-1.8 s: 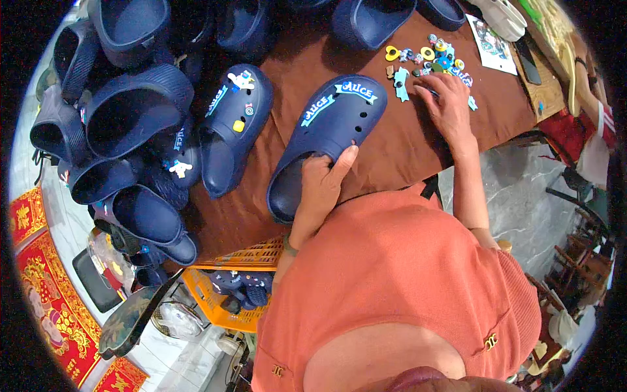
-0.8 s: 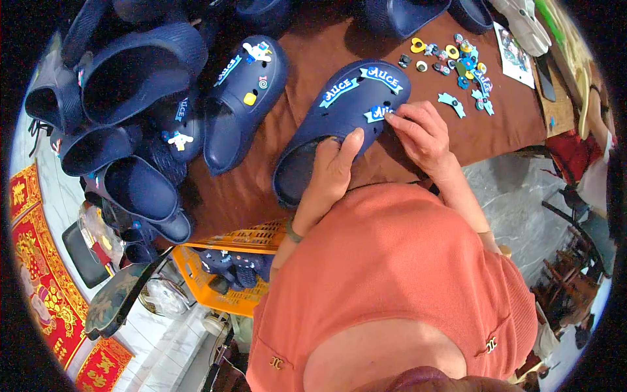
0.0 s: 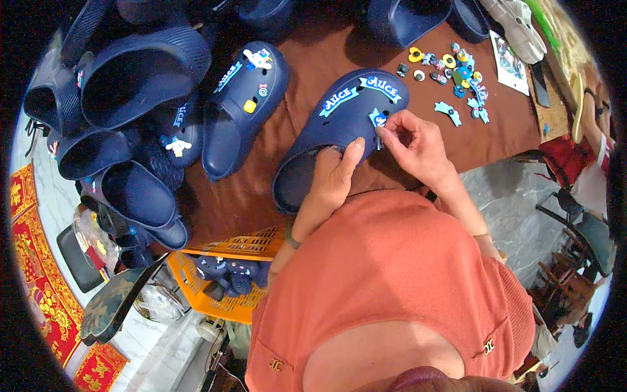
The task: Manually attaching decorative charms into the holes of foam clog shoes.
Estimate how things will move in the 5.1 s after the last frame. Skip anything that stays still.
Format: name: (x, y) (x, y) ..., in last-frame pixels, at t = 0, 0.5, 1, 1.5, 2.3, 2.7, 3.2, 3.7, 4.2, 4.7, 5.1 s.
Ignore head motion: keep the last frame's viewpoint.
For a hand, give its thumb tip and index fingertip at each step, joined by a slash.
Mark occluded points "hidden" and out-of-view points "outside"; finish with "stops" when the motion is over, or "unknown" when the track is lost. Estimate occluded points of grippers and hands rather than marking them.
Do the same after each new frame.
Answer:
navy clog with Alice banners: (340, 132) (337, 134) (331, 132) (337, 135) (336, 130) (336, 127) (332, 135) (247, 82) hidden hidden hidden
blue Alice banner charm: (378, 119) (374, 127) (368, 122) (370, 127) (368, 124) (365, 130) (366, 126) hidden hidden hidden hidden
left hand: (358, 139)/(366, 148) (350, 143)/(351, 158) (361, 143)/(343, 155) (366, 146)/(346, 156) (358, 142)/(343, 152) (339, 167)/(327, 165) (292, 153)/(285, 141) (234, 163)/(225, 132) unknown
right hand: (383, 137)/(387, 130) (384, 143)/(377, 130) (384, 143)/(373, 127) (391, 154)/(374, 130) (376, 141)/(375, 121) (374, 136)/(375, 121) (377, 134)/(376, 120) (387, 130)/(386, 118) (380, 131)/(378, 124) (376, 138)/(373, 132) (377, 133)/(373, 128)

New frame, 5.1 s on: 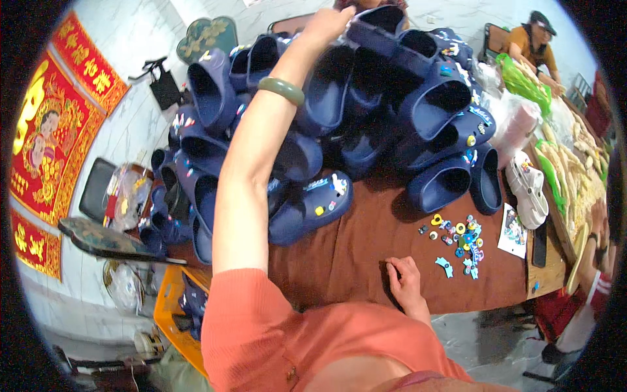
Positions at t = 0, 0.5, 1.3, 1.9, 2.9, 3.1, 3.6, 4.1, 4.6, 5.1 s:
navy clog with assorted charms: (204, 152) (204, 152) (204, 152) (204, 152) (357, 248) (373, 263) (385, 251) (384, 253) (381, 253) (393, 240)
navy clog with bunny and round charms: (299, 157) (299, 157) (299, 157) (299, 157) (299, 157) (299, 157) (268, 229) (208, 204) (198, 152) (197, 151)
white bunny charm: hidden hidden hidden hidden (391, 238) (418, 244) (430, 219) (427, 218) (424, 219) (416, 217)
blue Alice banner charm: hidden hidden hidden (184, 143) (360, 236) (394, 239) (407, 222) (401, 222) (397, 223) (385, 223)
red and white charm: hidden hidden hidden hidden (362, 284) (396, 284) (415, 243) (417, 245) (412, 246) (397, 250)
pink bow charm: hidden hidden hidden hidden (385, 266) (417, 266) (429, 230) (428, 230) (424, 231) (412, 232)
left hand: (350, 13)/(341, 22) (195, 141)/(189, 135) (168, 202)/(165, 202) (216, 165)/(189, 150) (334, 257)/(350, 245) (365, 257)/(384, 244) (257, 236)/(243, 208) (174, 203)/(166, 179) (185, 140)/(171, 135) (385, 268)/(375, 253)
right hand: (390, 266)/(389, 261) (396, 260)/(395, 257) (398, 257)/(401, 255) (399, 259)/(398, 253) (399, 270)/(399, 257) (424, 264)/(422, 259) (423, 257)/(425, 246) (420, 258)/(427, 245) (416, 260)/(423, 245) (411, 258)/(420, 243)

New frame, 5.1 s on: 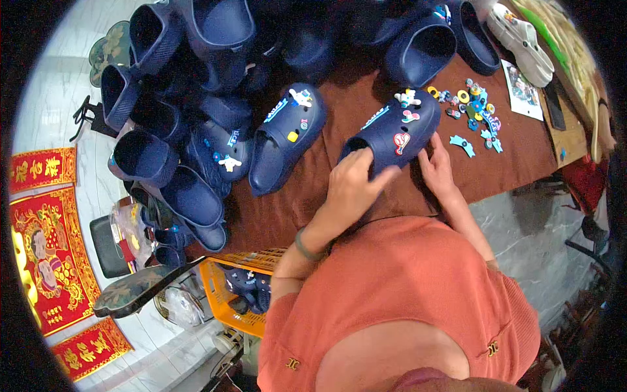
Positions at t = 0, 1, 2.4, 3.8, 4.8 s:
navy clog with assorted charms: (392, 132) (355, 174) (360, 175) (370, 184) (362, 184)
white bunny charm: (408, 97) (400, 139) (440, 135) stops
blue Alice banner charm: (375, 117) (369, 143) (375, 143) (384, 156) hidden
red and white charm: (401, 142) (392, 187) (393, 188) (402, 205) (401, 204)
pink bow charm: (409, 116) hidden (408, 166) hidden hidden
left hand: (396, 169)/(377, 156) (376, 176)/(387, 167) (377, 177)/(388, 165) (390, 194)/(399, 182) (387, 190)/(399, 176)
right hand: (420, 145)/(424, 125) (388, 138)/(399, 132) (406, 174)/(395, 152) (395, 159)/(386, 142) (369, 154)/(388, 145)

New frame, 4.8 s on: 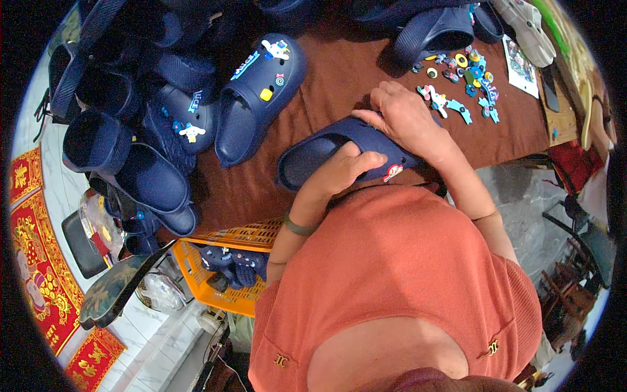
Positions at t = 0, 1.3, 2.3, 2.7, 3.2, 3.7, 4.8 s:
navy clog with assorted charms: (348, 149) (364, 125) (364, 123) (355, 132) (351, 132) (348, 135) (342, 137)
white bunny charm: (435, 100) (435, 100) (435, 100) (435, 100) (435, 100) (448, 95) (399, 100)
red and white charm: (393, 172) (394, 142) (477, 84) (460, 86) stops
left hand: (379, 157)/(391, 141) (366, 124)/(374, 133) (364, 124)/(367, 138) (349, 139)/(356, 134) (357, 137)/(361, 127) (359, 140)/(367, 126) (360, 140)/(371, 141)
right hand: (357, 115)/(377, 105) (379, 150)/(399, 140) (472, 84)/(471, 82) (460, 78)/(470, 74) (437, 98)/(449, 81) (445, 100)/(449, 91) (401, 123)/(401, 108)

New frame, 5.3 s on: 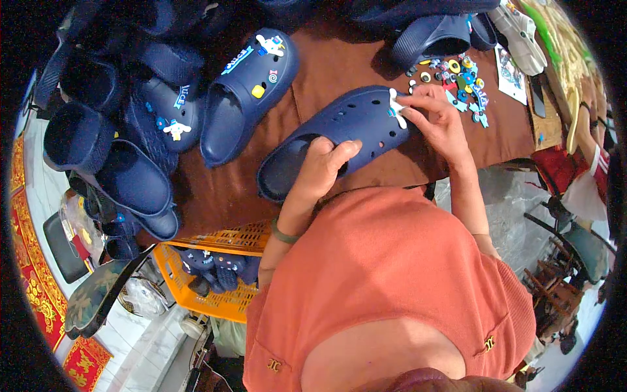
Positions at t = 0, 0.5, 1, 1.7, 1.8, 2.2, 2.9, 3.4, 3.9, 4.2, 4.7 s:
navy clog with assorted charms: (336, 137) (349, 135) (346, 135) (332, 144) (331, 145) (330, 144) (321, 148) (332, 146) (345, 124) (344, 126) (342, 127)
white bunny charm: (397, 108) (395, 108) (398, 107) hidden hidden hidden hidden hidden (393, 90) stops
light blue Alice banner charm: (450, 112) (450, 112) (449, 110) (385, 118) (377, 107) (374, 125) (341, 120) (339, 117) (338, 98) stops
round pale yellow charm: hidden (426, 77) (426, 77) (426, 77) (426, 77) (426, 77) (426, 77) (426, 77) (425, 83) (424, 87) (391, 115)
left hand: (353, 143)/(362, 143) (352, 142)/(359, 137) (350, 139)/(354, 131) (369, 166)/(368, 134) (369, 167)/(368, 135) (369, 162)/(372, 140) (370, 162)/(369, 141) (353, 149)/(361, 147) (350, 125)/(356, 123) (350, 125)/(356, 120) (352, 126)/(360, 118)
right hand: (404, 116)/(400, 100) (458, 102)/(460, 97) (453, 115)/(454, 108) (401, 122)/(396, 108) (390, 124)/(385, 110) (390, 141)/(380, 121) (379, 128)/(355, 113) (370, 134)/(358, 119) (429, 79)/(429, 67) (426, 90)/(428, 81) (393, 123)/(399, 117)

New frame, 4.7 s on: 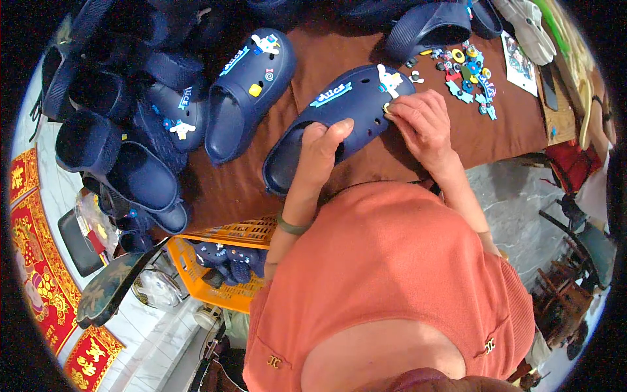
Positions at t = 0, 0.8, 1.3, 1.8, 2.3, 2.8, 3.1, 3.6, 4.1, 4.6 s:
pink bow charm: (415, 76) (415, 76) (415, 76) (415, 76) (415, 76) (417, 102) (414, 110) (414, 110) (414, 110) hidden
small pink and blue charm: hidden hidden hidden hidden hidden hidden hidden (449, 68) (437, 94) (373, 135)
left hand: (347, 121)/(357, 113) (345, 123)/(353, 126) (345, 123)/(355, 118) (341, 121)/(349, 118) (343, 120)/(354, 124) (343, 121)/(350, 120) (340, 121)/(349, 121) (342, 122)/(351, 121) (346, 119)/(354, 113) (349, 117)/(356, 128)
right hand: (392, 117)/(397, 110) (398, 132)/(386, 111) (405, 133)/(395, 114) (409, 122)/(407, 107) (417, 81)/(420, 66) (422, 110)/(425, 105) (448, 94)/(448, 89) (451, 72)/(450, 62) (441, 99)/(439, 89) (381, 135)/(381, 125)

